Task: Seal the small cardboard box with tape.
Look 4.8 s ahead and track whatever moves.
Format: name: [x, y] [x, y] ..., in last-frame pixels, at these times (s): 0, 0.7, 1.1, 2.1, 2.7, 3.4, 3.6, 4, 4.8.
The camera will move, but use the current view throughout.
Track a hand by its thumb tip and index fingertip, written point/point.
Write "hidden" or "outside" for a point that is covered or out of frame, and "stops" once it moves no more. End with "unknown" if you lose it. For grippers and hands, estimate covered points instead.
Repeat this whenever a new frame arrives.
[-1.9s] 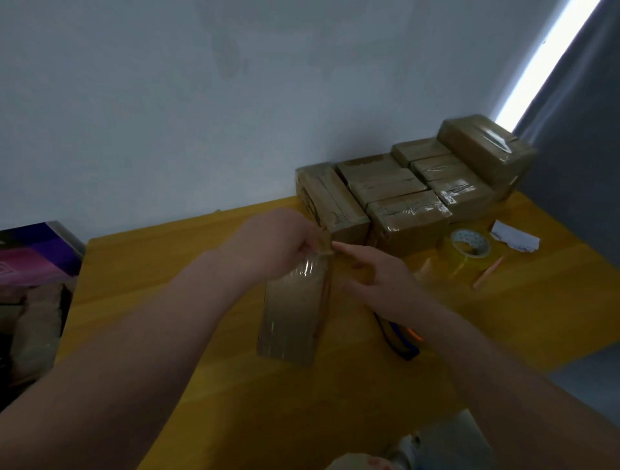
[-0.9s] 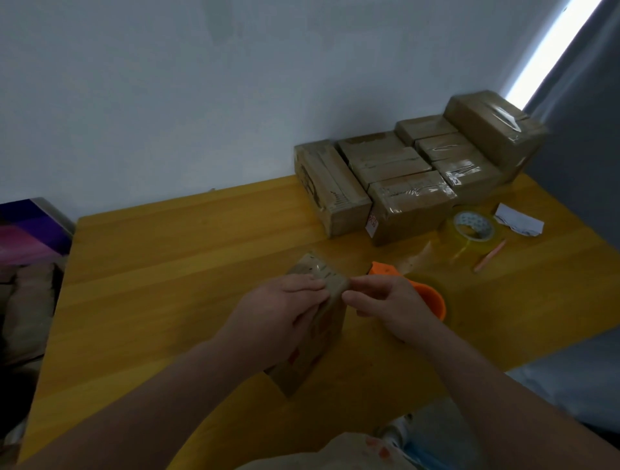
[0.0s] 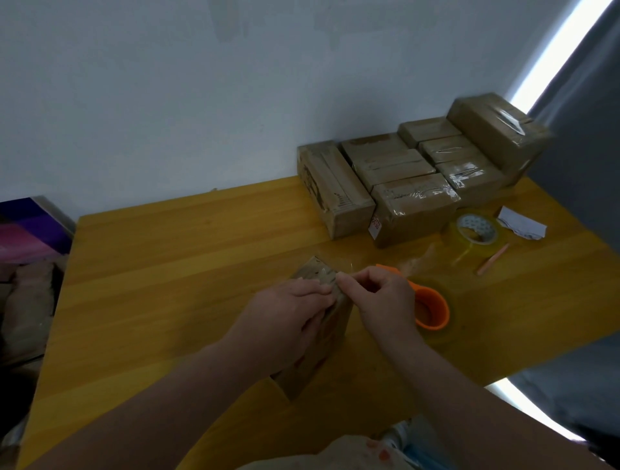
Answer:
left hand: [323, 313]/[332, 306] [315, 296]/[318, 285] [320, 287]/[317, 243] [319, 293]/[315, 283] [324, 332]/[331, 272] [326, 333]/[324, 289] [328, 334]/[329, 289] [331, 331]/[328, 288] [331, 320]/[319, 247]
right hand: [337, 274]/[343, 286] [322, 256]/[329, 251] [331, 249]/[333, 255] [318, 249]/[327, 258] [356, 264]/[345, 253] [344, 356]/[328, 260] [351, 355]/[339, 283] [338, 256]/[337, 259] [360, 280]/[360, 268]

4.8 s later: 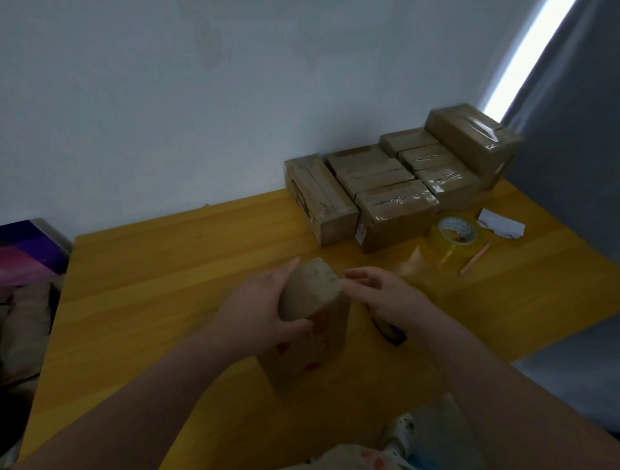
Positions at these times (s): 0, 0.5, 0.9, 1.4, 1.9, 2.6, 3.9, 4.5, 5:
small cardboard box with red print: [307, 326] [314, 289] [308, 286] [304, 278] [293, 265] [288, 270] stops
orange and blue tape dispenser: [393, 322] [393, 322] [393, 322] [399, 290] [395, 240] [333, 256] [351, 290] [333, 296] [333, 300]
left hand: [314, 319]/[300, 251] [269, 302]/[276, 242] [306, 275]/[280, 244] [343, 312]/[341, 261] [287, 306]/[318, 296] [295, 255]/[293, 255] [245, 284]/[242, 304] [252, 298]/[253, 313] [252, 292]/[252, 278]
right hand: [340, 280]/[342, 270] [367, 273]/[374, 263] [359, 289]/[360, 284] [393, 322]/[390, 288] [383, 278]/[408, 239] [361, 309]/[359, 244] [379, 325]/[357, 262] [357, 333]/[338, 276] [356, 336]/[340, 279]

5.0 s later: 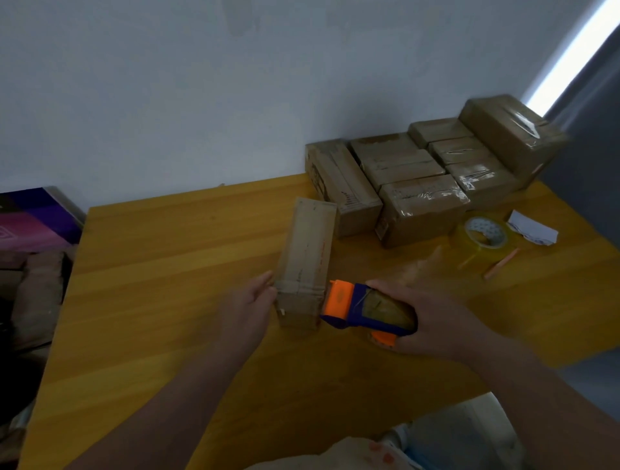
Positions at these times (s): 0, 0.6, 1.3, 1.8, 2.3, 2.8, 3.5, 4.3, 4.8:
small cardboard box with red print: [306, 262] [308, 260] [315, 259] [308, 258] [310, 259] [305, 286] [308, 332] [308, 323] [309, 322]
orange and blue tape dispenser: [371, 310] [372, 318] [420, 320] [382, 313] [401, 289] [431, 313] stops
left hand: [269, 283]/[270, 267] [337, 344]/[327, 270] [334, 343]/[326, 269] [305, 323]/[322, 266] [288, 310]/[321, 271] [314, 218]/[319, 222] [343, 303]/[344, 285] [328, 343]/[325, 316] [330, 336]/[327, 315]
right hand: [376, 339]/[364, 277] [372, 347]/[365, 281] [411, 347]/[395, 280] [386, 325]/[350, 284] [390, 293]/[393, 254] [374, 269]/[373, 233] [351, 305]/[338, 283] [332, 292]/[329, 284] [348, 269]/[357, 308]

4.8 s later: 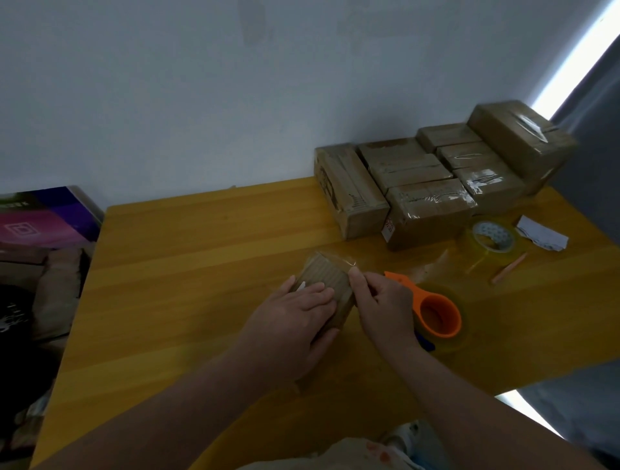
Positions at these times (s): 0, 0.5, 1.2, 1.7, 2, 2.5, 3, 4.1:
small cardboard box with red print: [315, 318] [315, 321] [318, 316] [311, 318] [309, 320] [310, 320] [309, 314] [315, 203]
orange and blue tape dispenser: [427, 310] [427, 310] [427, 310] [427, 310] [427, 310] [427, 310] [427, 310] [424, 298]
left hand: [334, 330]/[332, 311] [324, 300]/[304, 239] [330, 299]/[337, 246] [308, 282]/[313, 277] [307, 278]/[314, 275] [341, 258]/[329, 253] [325, 241]/[319, 256] [328, 230]/[298, 192]
right hand: [353, 267]/[361, 305] [339, 256]/[337, 256] [357, 238]/[339, 256] [327, 332]/[323, 247] [336, 346]/[325, 262] [355, 279]/[354, 278] [359, 277]/[350, 274] [401, 297]/[392, 262]

